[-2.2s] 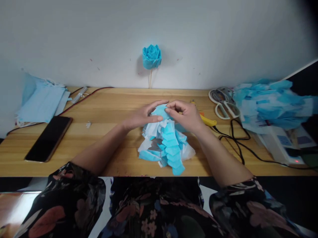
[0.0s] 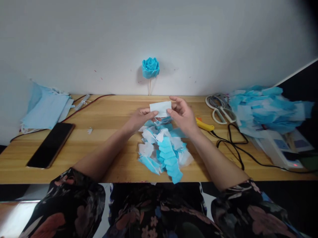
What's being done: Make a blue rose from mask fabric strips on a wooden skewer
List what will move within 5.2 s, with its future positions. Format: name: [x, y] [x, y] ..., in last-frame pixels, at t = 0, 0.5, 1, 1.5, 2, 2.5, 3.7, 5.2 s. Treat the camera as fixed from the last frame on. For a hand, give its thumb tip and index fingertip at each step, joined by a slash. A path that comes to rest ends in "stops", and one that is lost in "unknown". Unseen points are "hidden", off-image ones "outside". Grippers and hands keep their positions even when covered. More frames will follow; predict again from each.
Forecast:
pale blue rectangular mask fabric piece: [160, 109] [170, 103] [164, 114] [164, 114] [166, 116] [164, 114] [164, 114] hidden
layered blue and white mask fabric piece: hidden hidden hidden hidden hidden [149, 137] [154, 119] [169, 114]
left hand: [159, 112]/[161, 115] [160, 120]/[164, 119] unknown
right hand: [168, 108]/[169, 98] [176, 102]/[177, 92] [167, 114]/[166, 106] [167, 114]/[164, 108] [170, 111]/[165, 106] [153, 142]/[153, 138] [158, 124]/[158, 125] [161, 121]/[167, 95]

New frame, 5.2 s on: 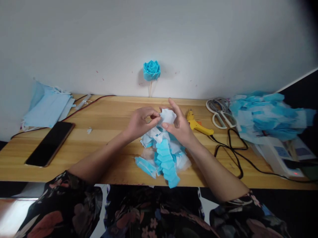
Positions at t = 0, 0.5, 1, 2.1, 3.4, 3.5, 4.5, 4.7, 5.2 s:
layered blue and white mask fabric piece: [168, 117] [166, 116] [166, 116] [160, 118] [162, 121] [162, 122] [158, 124] [157, 121] [157, 120]
right hand: [160, 123]/[167, 98] [170, 115]/[169, 103] [170, 119]/[168, 98] [167, 122]/[160, 122] [169, 116]/[164, 108] [168, 117]/[165, 110] [174, 111]/[174, 111] [175, 110]/[175, 110] [176, 108]/[174, 111]

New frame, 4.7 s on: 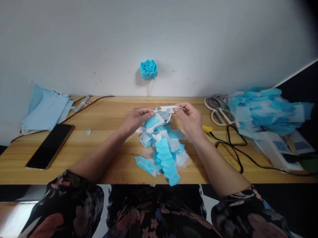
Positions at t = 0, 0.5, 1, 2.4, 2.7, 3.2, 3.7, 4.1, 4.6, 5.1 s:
thin white fabric scrap: [169, 108] [167, 110] hidden [172, 117] [164, 119] [111, 115] [87, 133] stops
left hand: [158, 114]/[155, 118] [157, 111]/[153, 117] [161, 116]/[155, 121] [155, 109]/[157, 106] [164, 120]/[162, 119] [104, 111]/[104, 113] [79, 131]/[84, 130] [91, 139]/[96, 133] [143, 130]/[141, 133] [154, 119]/[152, 125]
right hand: [173, 108]/[173, 108] [174, 106]/[172, 110] [163, 118]/[161, 113] [171, 108]/[171, 109] [164, 114]/[163, 111] [173, 105]/[170, 105] [172, 105]/[170, 106] [174, 104]/[171, 108] [162, 115]/[161, 115] [162, 120]/[157, 111]

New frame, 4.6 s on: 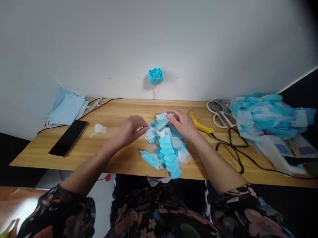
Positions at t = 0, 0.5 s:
left hand: [149, 127]/[147, 130] [159, 118]/[157, 124]

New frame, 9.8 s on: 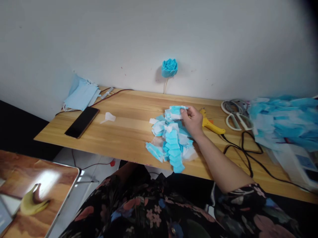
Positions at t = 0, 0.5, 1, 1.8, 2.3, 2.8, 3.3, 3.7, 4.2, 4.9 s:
layered blue and white mask fabric piece: [177, 112] [178, 112] [180, 110] [178, 103] [176, 110] stops
right hand: [181, 110]/[180, 112] [182, 108]/[182, 111] [185, 106]/[184, 109] [181, 101]/[181, 104] [185, 102]/[175, 105] [182, 106]/[178, 108] [182, 106]/[179, 108] [181, 106]/[178, 108] [179, 107]/[177, 109] [185, 103]/[182, 107]

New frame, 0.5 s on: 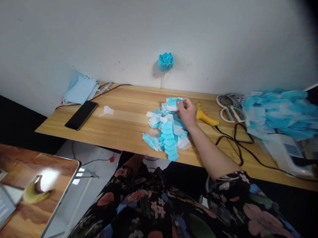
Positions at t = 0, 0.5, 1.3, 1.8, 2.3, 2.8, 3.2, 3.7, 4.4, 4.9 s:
layered blue and white mask fabric piece: [174, 104] [175, 101] [173, 95] [171, 101] [170, 101] [170, 102] [170, 101] [170, 102] [172, 100] [166, 102]
right hand: [177, 100]/[177, 103] [180, 98]/[179, 101] [176, 92]/[176, 96] [180, 94]/[171, 98] [177, 97]/[174, 100] [177, 97]/[175, 100] [176, 98]/[174, 100] [175, 99]/[172, 101] [179, 95]/[177, 99] [180, 94]/[176, 95]

